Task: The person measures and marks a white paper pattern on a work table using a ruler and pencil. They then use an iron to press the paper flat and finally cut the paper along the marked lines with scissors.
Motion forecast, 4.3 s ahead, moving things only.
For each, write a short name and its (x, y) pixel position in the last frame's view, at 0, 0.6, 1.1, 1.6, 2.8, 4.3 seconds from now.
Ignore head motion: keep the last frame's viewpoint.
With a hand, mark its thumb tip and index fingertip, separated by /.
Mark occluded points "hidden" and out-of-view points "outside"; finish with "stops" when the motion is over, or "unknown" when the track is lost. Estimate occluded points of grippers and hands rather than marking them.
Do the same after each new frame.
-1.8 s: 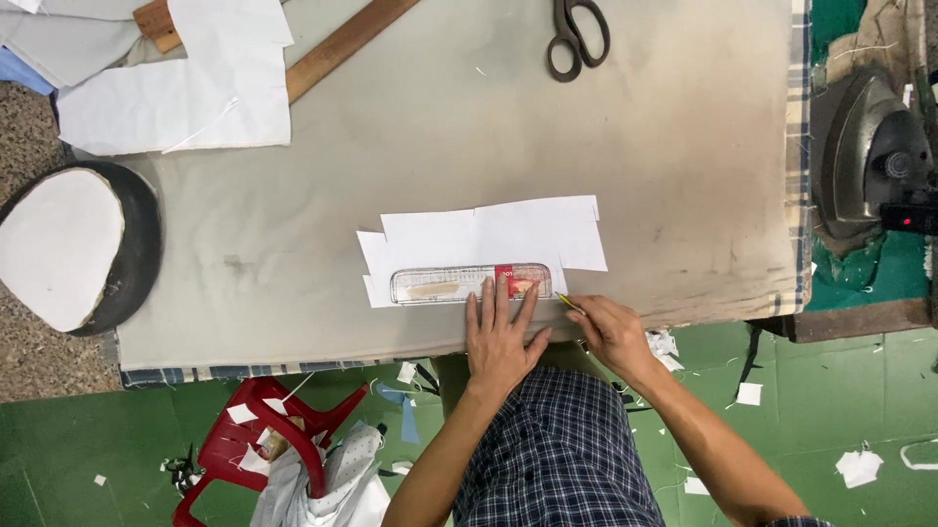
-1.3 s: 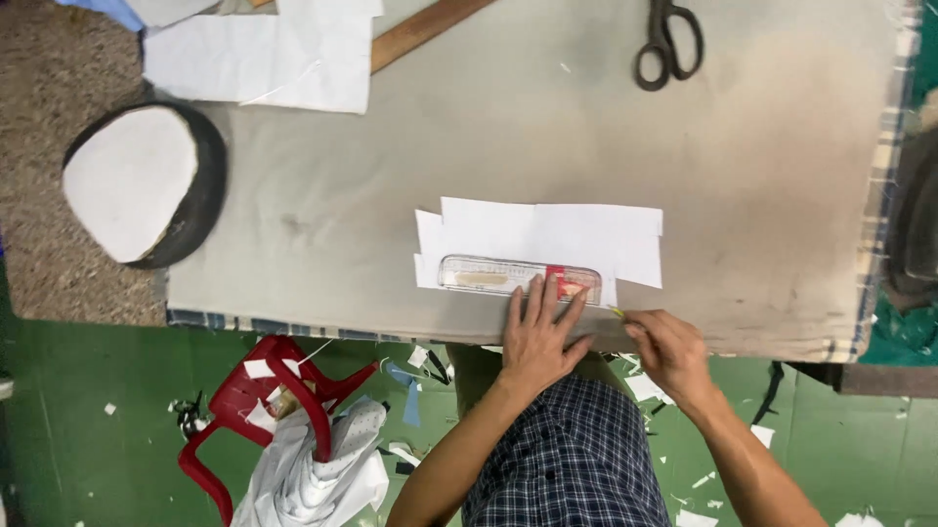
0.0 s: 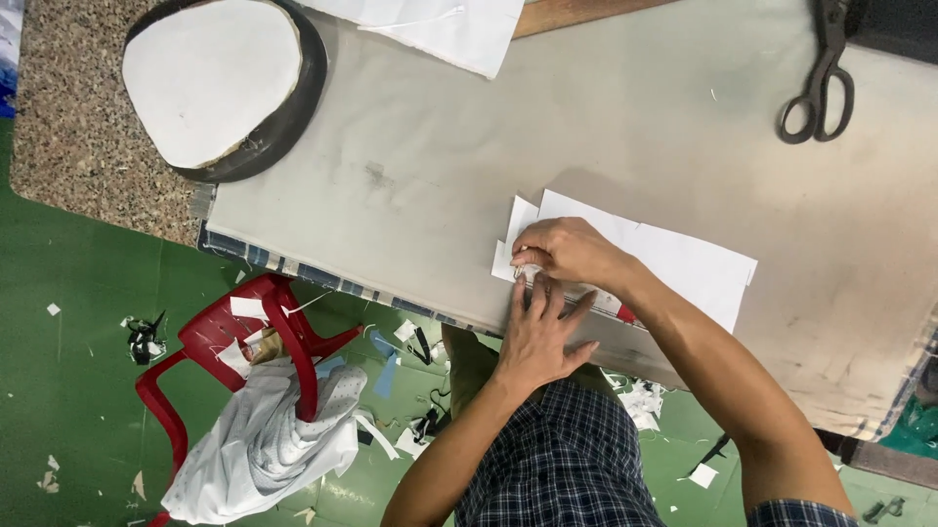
white and red card template: (583, 296) (601, 295) (604, 296) (605, 297) (610, 298) (596, 260)
short yellow pencil: (522, 253) (667, 339) (697, 358) (726, 376) (743, 282) (679, 318)
left hand: (596, 341)/(590, 294) (557, 302)/(586, 300) (595, 296)/(563, 270) (554, 280)/(585, 292) (627, 345)/(625, 304) (544, 324)/(530, 272)
right hand: (511, 259)/(515, 253) (674, 353)/(668, 340) (523, 304)/(525, 294) (732, 389)/(734, 381) (706, 319)/(732, 290) (643, 354)/(666, 324)

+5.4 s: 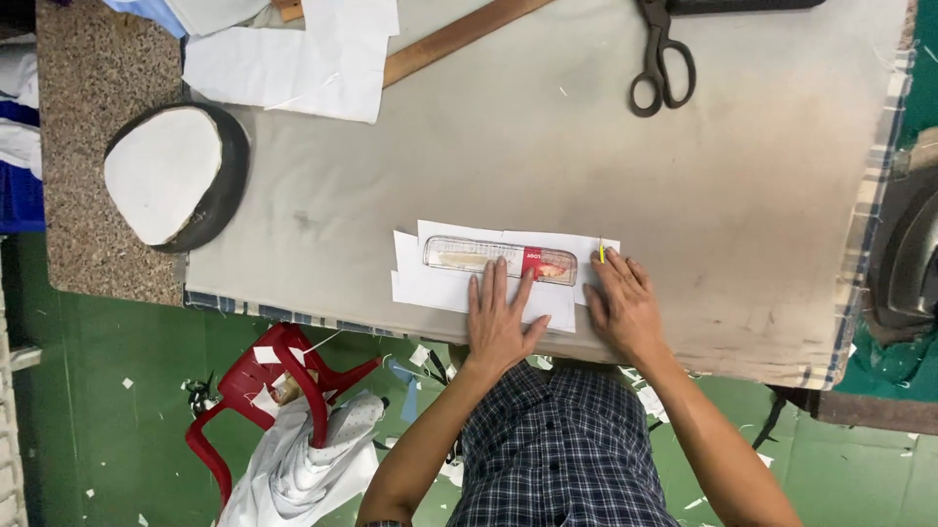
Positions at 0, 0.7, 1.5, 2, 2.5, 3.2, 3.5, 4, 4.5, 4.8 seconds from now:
white and red card template: (500, 261) (519, 258) (520, 260) (510, 257) (499, 254) (521, 259) (520, 260) (545, 267) (544, 263) (520, 260)
short yellow pencil: (602, 253) (623, 261) (624, 260) (550, 244) (486, 233) (598, 259) (588, 310) (615, 302) (641, 295) (677, 307)
left hand: (550, 315)/(532, 268) (569, 319)/(552, 270) (568, 315)/(558, 270) (568, 312)/(558, 270) (566, 316)/(562, 273) (562, 310)/(567, 275) (532, 277)/(561, 276) (529, 263)/(563, 277) (533, 264)/(564, 281) (535, 281)/(560, 282)
right hand: (588, 288)/(592, 263) (604, 294)/(610, 268) (605, 291)/(610, 267) (555, 249)/(547, 243) (493, 234)/(492, 235) (605, 268)/(611, 277) (594, 325)/(589, 325) (450, 279)/(448, 274) (640, 312)/(638, 297) (672, 321)/(670, 302)

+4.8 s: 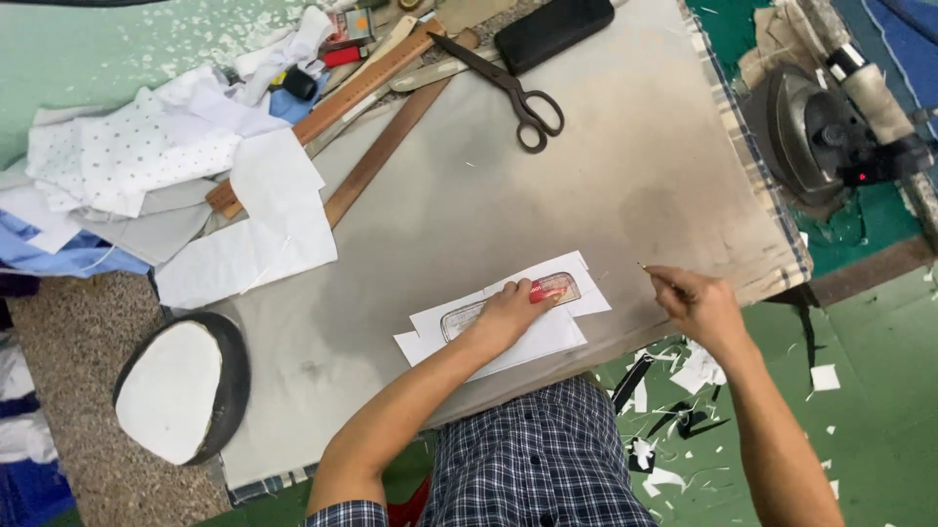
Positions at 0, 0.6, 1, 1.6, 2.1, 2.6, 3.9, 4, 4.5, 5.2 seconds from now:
white and red card template: (511, 305) (511, 303) (510, 305) (506, 307) (505, 308) (505, 307) (504, 305) (504, 305) (503, 304) (491, 313)
short yellow pencil: (655, 275) (578, 252) (579, 250) (580, 250) (578, 251) (558, 252) (559, 250) (558, 250) (561, 246) (450, 304)
left hand: (532, 315)/(553, 305) (572, 326)/(565, 297) (587, 320)/(566, 287) (585, 322)/(562, 289) (586, 322)/(563, 290) (542, 332)/(508, 308) (533, 335)/(498, 310) stops
right hand: (658, 288)/(647, 274) (588, 277)/(572, 264) (586, 279)/(574, 263) (587, 278)/(577, 264) (585, 279)/(575, 265) (564, 285)/(555, 267) (571, 280)/(559, 264) (571, 280)/(558, 265) (574, 269)/(559, 260) (453, 301)/(445, 301)

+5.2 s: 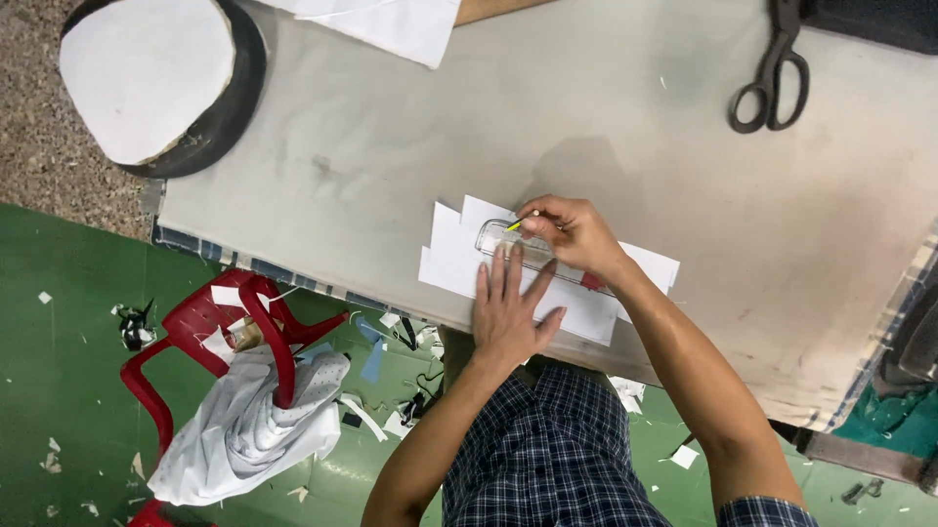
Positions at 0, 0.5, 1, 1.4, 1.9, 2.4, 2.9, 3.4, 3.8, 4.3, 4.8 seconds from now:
white and red card template: (545, 259) (554, 268) (554, 267) (556, 261) (561, 261) (569, 260) (574, 263) (565, 263) stops
short yellow pencil: (520, 222) (481, 238) (480, 237) (496, 219) (663, 264) (491, 263) (668, 321) (665, 278) (693, 256) stops
L-shaped white fabric piece: (384, 22) (384, 22) (384, 22) (384, 22) (384, 22) (384, 22) (384, 22) outside (555, 249) (556, 264) (531, 261)
left hand: (567, 307)/(557, 259) (564, 310)/(554, 265) (562, 309)/(551, 266) (561, 309)/(551, 264) (542, 293)/(552, 255) (519, 229)/(542, 233) (521, 206)/(548, 198) (413, 61)/(417, 41) (481, 205)/(486, 210) (555, 326)/(560, 321) (527, 326)/(535, 321)
right hand: (525, 221)/(517, 214) (468, 230)/(471, 227) (463, 230)/(476, 230) (488, 216)/(489, 211) (675, 275)/(671, 263) (497, 272)/(497, 262) (673, 342)/(685, 328) (677, 297)/(678, 289) (701, 348)/(639, 264) (680, 315)/(630, 301) (621, 309)/(613, 308)

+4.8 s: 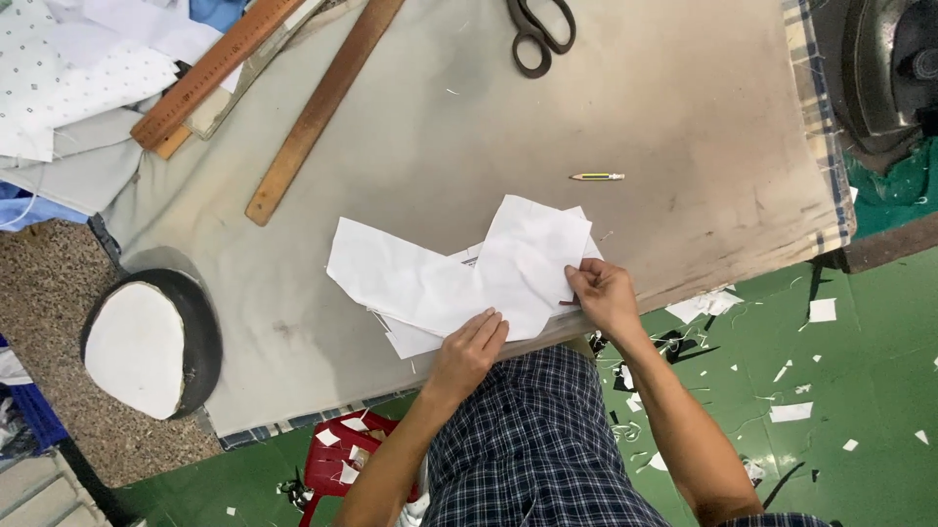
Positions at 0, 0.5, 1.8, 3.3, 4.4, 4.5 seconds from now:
short yellow pencil: (596, 177) (596, 177) (596, 177) (598, 284) (694, 239) (690, 227)
L-shaped white fabric piece: (469, 285) (294, 245) (222, 197) stops
orange-brown graduated wooden ruler: (227, 56) (227, 56) (227, 56) outside (322, 45) (361, 40)
notched white paper pattern: (415, 338) (441, 346) (460, 288) (498, 297) stops
left hand: (503, 336)/(507, 328) (300, 294)/(304, 278) (477, 283)/(440, 255) (276, 49)/(264, 4) (315, 106)/(312, 95) (343, 117)/(340, 98)
right hand: (565, 272)/(563, 272) (574, 282)/(572, 271) (601, 182)/(605, 165) (576, 309)/(590, 278) (668, 267)/(701, 222) (668, 258)/(693, 207)

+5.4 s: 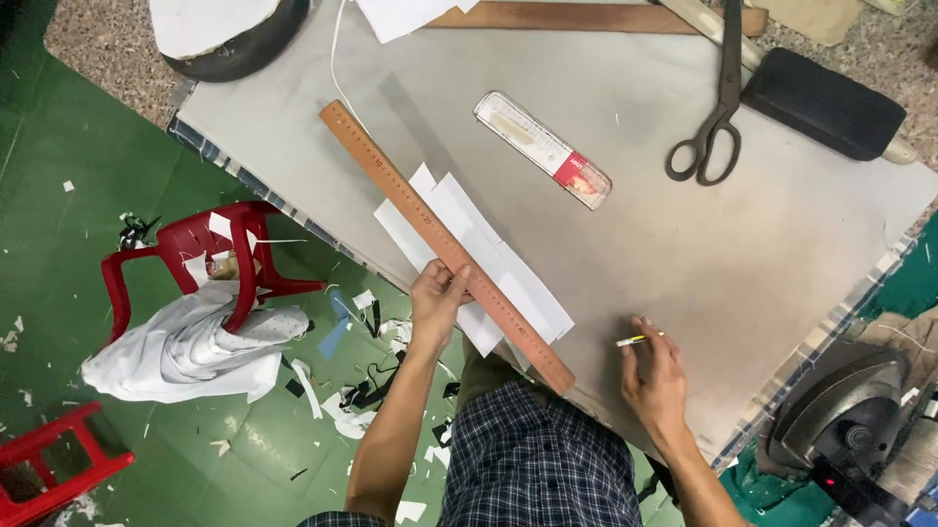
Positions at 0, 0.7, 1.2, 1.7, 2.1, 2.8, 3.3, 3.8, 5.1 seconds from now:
short yellow pencil: (638, 338) (587, 365) (569, 368) (570, 375) (570, 375) (571, 374) (570, 376) (572, 374) (496, 230)
orange-brown graduated wooden ruler: (447, 246) (495, 234) (497, 238) (490, 241) (493, 237) (493, 239) (491, 240) (493, 237) (453, 203)
left hand: (467, 269)/(463, 266) (471, 241)/(434, 177) (469, 241)/(437, 181) (477, 249)/(440, 185) (476, 249)/(442, 186) (474, 251)/(439, 187) (474, 251)/(437, 187) (477, 257)/(441, 186) (485, 256)/(438, 185)
right hand: (628, 350)/(638, 323) (572, 371)/(593, 350) (556, 361)/(575, 347) (557, 365)/(573, 359) (556, 365)/(574, 357) (556, 365)/(572, 357) (553, 364)/(572, 359) (554, 365)/(572, 358) (491, 243)/(499, 251)

